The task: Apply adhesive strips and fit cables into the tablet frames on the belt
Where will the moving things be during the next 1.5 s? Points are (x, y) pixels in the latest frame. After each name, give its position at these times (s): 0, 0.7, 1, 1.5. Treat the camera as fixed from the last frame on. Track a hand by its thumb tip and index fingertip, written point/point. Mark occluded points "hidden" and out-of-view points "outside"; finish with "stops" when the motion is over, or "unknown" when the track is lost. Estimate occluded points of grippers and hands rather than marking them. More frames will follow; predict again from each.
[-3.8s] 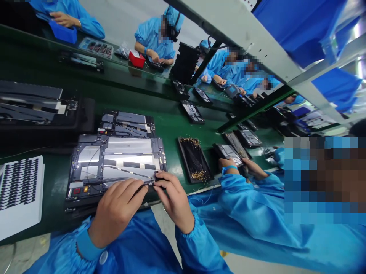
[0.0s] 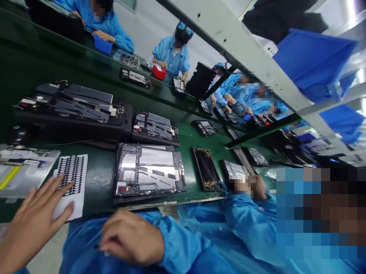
left hand: (69, 205)/(72, 183) (139, 204)/(144, 197) stops
right hand: (94, 250)/(95, 243) (158, 200)/(152, 197) (154, 198)/(148, 195) (155, 197)/(152, 193)

